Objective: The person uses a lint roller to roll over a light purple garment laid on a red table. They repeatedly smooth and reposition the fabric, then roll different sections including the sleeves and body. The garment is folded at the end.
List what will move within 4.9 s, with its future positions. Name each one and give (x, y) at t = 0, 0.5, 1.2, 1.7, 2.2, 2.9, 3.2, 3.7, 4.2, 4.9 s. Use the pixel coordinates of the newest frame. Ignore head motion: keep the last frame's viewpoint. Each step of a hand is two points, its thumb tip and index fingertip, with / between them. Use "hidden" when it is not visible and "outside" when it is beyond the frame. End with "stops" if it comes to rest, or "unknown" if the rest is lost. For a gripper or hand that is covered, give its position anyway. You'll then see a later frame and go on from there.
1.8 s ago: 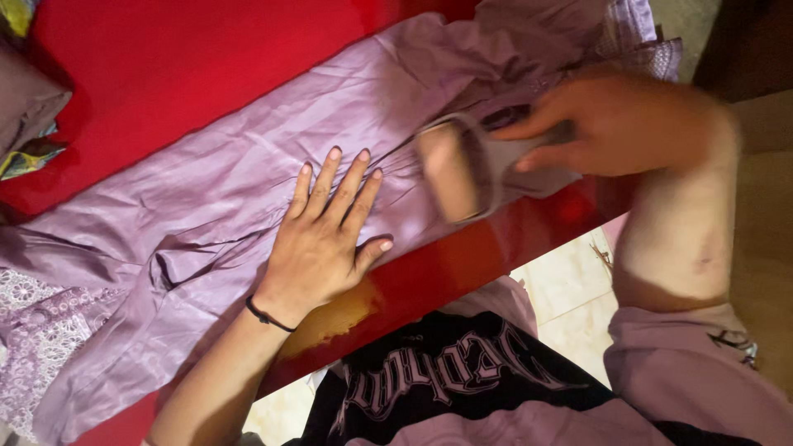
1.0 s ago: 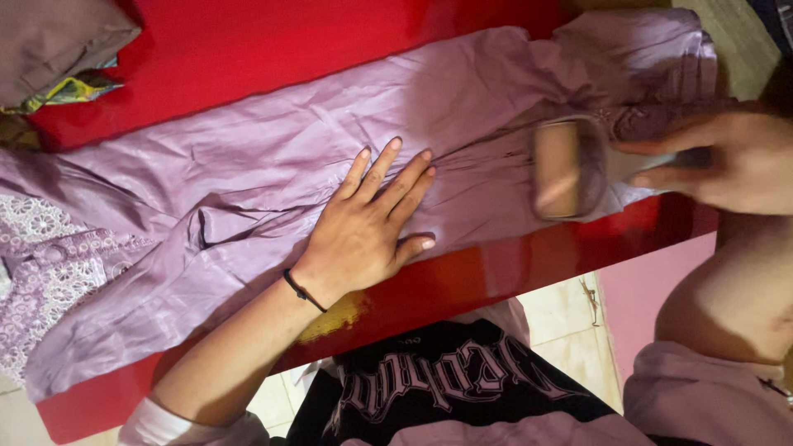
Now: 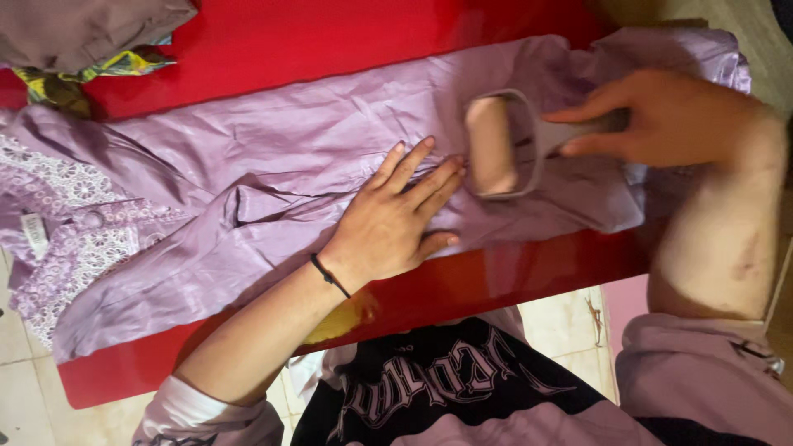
lint roller with grey handle: (511, 144) (480, 153) (369, 196) (274, 219) (290, 208) (275, 240) (355, 227) (448, 199) (501, 185) (575, 130)
left hand: (455, 243)/(459, 172) (247, 246)/(232, 189) (176, 311)/(159, 284) (194, 298)/(166, 277) (201, 291)/(171, 258) (225, 299)/(200, 254) (230, 299)/(203, 253) (301, 236)/(276, 185) (383, 153)/(361, 90) (417, 190)/(422, 126)
right hand: (581, 158)/(566, 124) (546, 164)/(518, 128) (402, 204)/(379, 171) (308, 230)/(279, 194) (340, 219)/(313, 189) (331, 253)/(308, 218) (398, 249)/(372, 211) (506, 213)/(481, 180) (547, 180)/(544, 168) (626, 120)/(637, 104)

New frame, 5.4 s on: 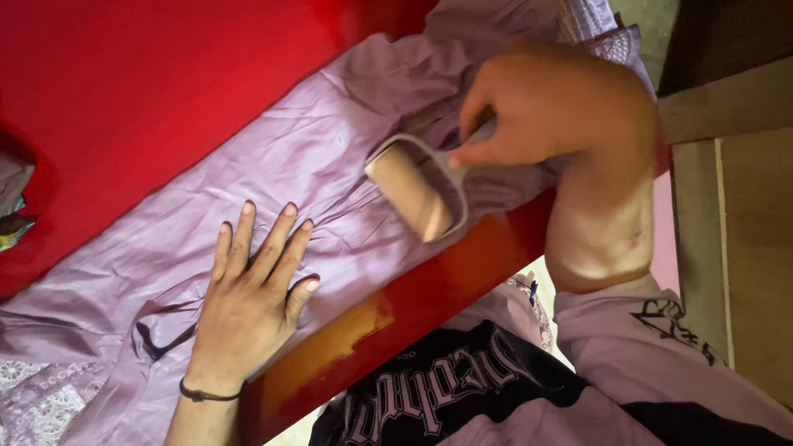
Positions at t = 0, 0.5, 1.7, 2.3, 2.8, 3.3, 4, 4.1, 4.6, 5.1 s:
lint roller with grey handle: (424, 185) (412, 178) (341, 185) (325, 204) (230, 265) (169, 345) outside outside (140, 413) (197, 353)
left hand: (317, 279)/(307, 226) (309, 281)/(297, 223) (265, 301)/(264, 256) (146, 379)/(109, 341) (110, 404)/(89, 376) outside outside outside outside (137, 404)/(104, 383)
right hand: (480, 156)/(486, 126) (468, 147)/(472, 124) (385, 171)/(394, 153) (345, 195)/(353, 175) (243, 257)/(259, 234) (177, 341)/(196, 319) (128, 432)/(126, 409) outside/(109, 422) (185, 402)/(170, 369) (249, 343)/(225, 311)

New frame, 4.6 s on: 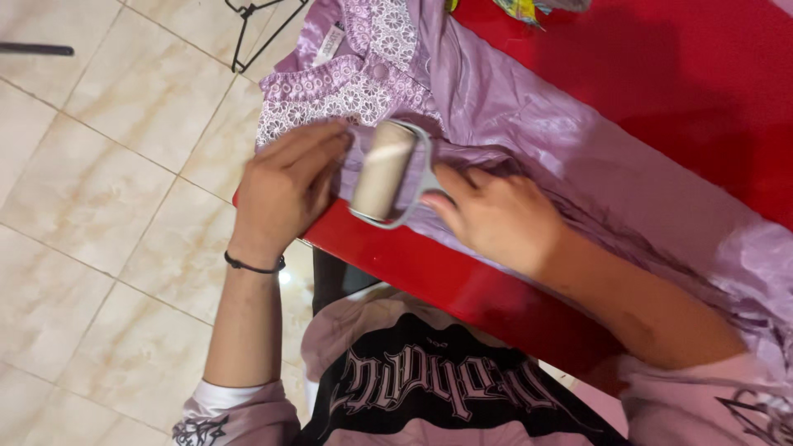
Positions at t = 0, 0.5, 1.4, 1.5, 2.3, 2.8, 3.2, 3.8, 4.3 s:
lint roller with grey handle: (398, 175) (475, 189) (652, 257) (610, 221) (750, 320) (774, 326) (786, 258) (715, 195) (623, 169)
left hand: (328, 156)/(330, 140) (419, 170)/(428, 134) (508, 206)/(511, 146) (540, 215)/(552, 150) (618, 247)/(648, 191) (617, 245)/(650, 191) (617, 251)/(654, 209) (498, 132)/(505, 63) (440, 125)/(427, 30)
right hand: (439, 208)/(449, 176) (523, 227)/(528, 190) (679, 279)/(668, 266) (654, 258)/(645, 241) (782, 349)/(767, 345) outside outside (752, 204)/(753, 198) (658, 181)/(659, 175)

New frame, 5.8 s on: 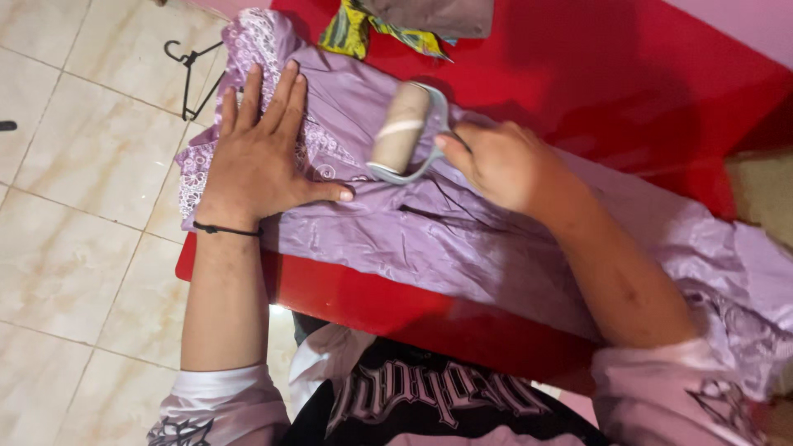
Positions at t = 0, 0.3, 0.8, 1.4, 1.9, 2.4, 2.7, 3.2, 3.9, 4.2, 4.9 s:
lint roller with grey handle: (414, 134) (339, 89) (362, 99) (480, 142) (539, 164) (658, 199) (730, 219) (705, 198) (749, 225) (727, 200) outside
light purple garment with lace collar: (496, 223) (496, 223) (496, 223) (496, 223) (505, 209) (480, 203) (475, 196) (486, 197) (509, 207) (505, 197) (501, 188)
left hand: (350, 204)/(295, 75) (350, 205)/(285, 69) (339, 199)/(308, 77) (424, 180)/(423, 107) (481, 191)/(478, 117) (491, 187)/(494, 120) (489, 181)/(490, 112) (511, 181)/(514, 116) (612, 226)/(632, 161) (602, 225)/(625, 161) (613, 263)/(619, 247)
right hand: (421, 134)/(442, 142) (356, 91)/(380, 103) (382, 103)/(403, 119) (519, 154)/(539, 171) (576, 180)/(606, 192) (704, 213)/(726, 219) (762, 229)/(789, 236) (724, 208)/(755, 214) (778, 241)/outside (769, 220)/outside outside

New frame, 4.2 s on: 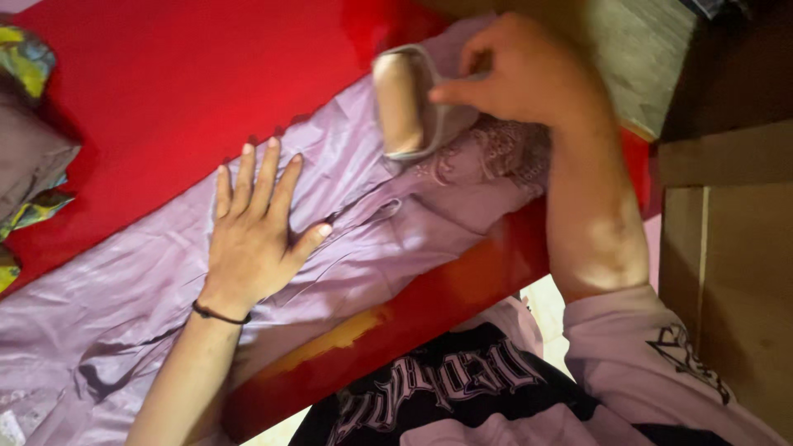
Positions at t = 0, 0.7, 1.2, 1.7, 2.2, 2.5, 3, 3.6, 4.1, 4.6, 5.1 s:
lint roller with grey handle: (413, 102) (455, 49) (463, 130) (371, 203) (387, 208) (400, 127) (391, 168) (427, 100) (381, 225) (416, 198) (526, 138)
light purple garment with lace collar: (260, 258) (238, 265) (237, 305) stops
left hand: (330, 226)/(295, 158) (367, 247)/(364, 227) (387, 168)/(377, 111) (312, 248)/(296, 194) (309, 253)/(286, 192) (309, 255)/(290, 199) (312, 254)/(282, 193) (307, 243)/(278, 186) (309, 259)/(281, 195) (308, 256)/(282, 189) (351, 283)/(341, 217)
right hand: (449, 95)/(482, 72) (506, 46)/(534, 28) (507, 118)/(524, 91) (407, 185)/(419, 149) (420, 191)/(430, 158) (437, 148)/(435, 100) (447, 158)/(423, 126) (498, 89)/(476, 57) (413, 210)/(389, 179) (452, 181)/(455, 162) (563, 128)/(572, 108)

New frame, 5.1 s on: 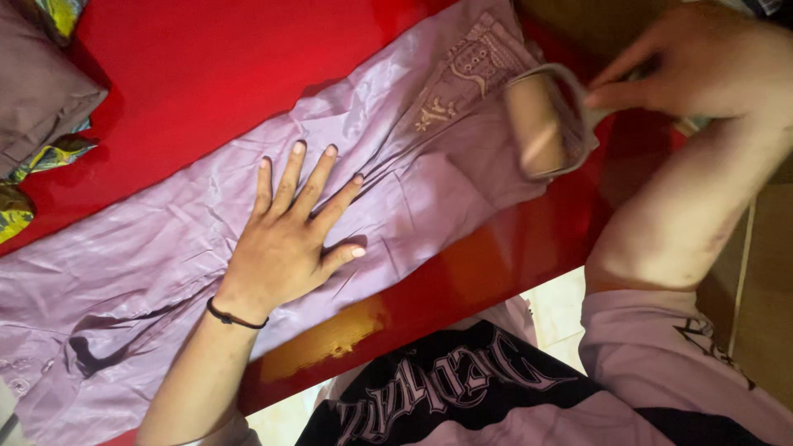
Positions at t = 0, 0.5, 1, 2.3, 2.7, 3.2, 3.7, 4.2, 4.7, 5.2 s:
lint roller with grey handle: (553, 120) (436, 163) (366, 153) (246, 234) (267, 239) (218, 280) (228, 263) (283, 227) (298, 208) (361, 169)
left hand: (366, 250)/(361, 183) (317, 222)/(263, 144) (306, 226)/(247, 150) (192, 332)/(127, 277) (140, 373)/(120, 334) (120, 386)/(94, 353) (134, 384)/(100, 354) (142, 350)/(113, 316) (217, 280)/(180, 238) (308, 236)/(273, 176)
right hand: (592, 111)/(602, 93) (469, 150)/(470, 133) (386, 139)/(392, 124) (272, 213)/(283, 199) (268, 227)/(282, 217) (217, 271)/(236, 257) (238, 257)/(261, 245) (298, 220)/(323, 206) (323, 198)/(356, 187) (397, 161)/(414, 149)

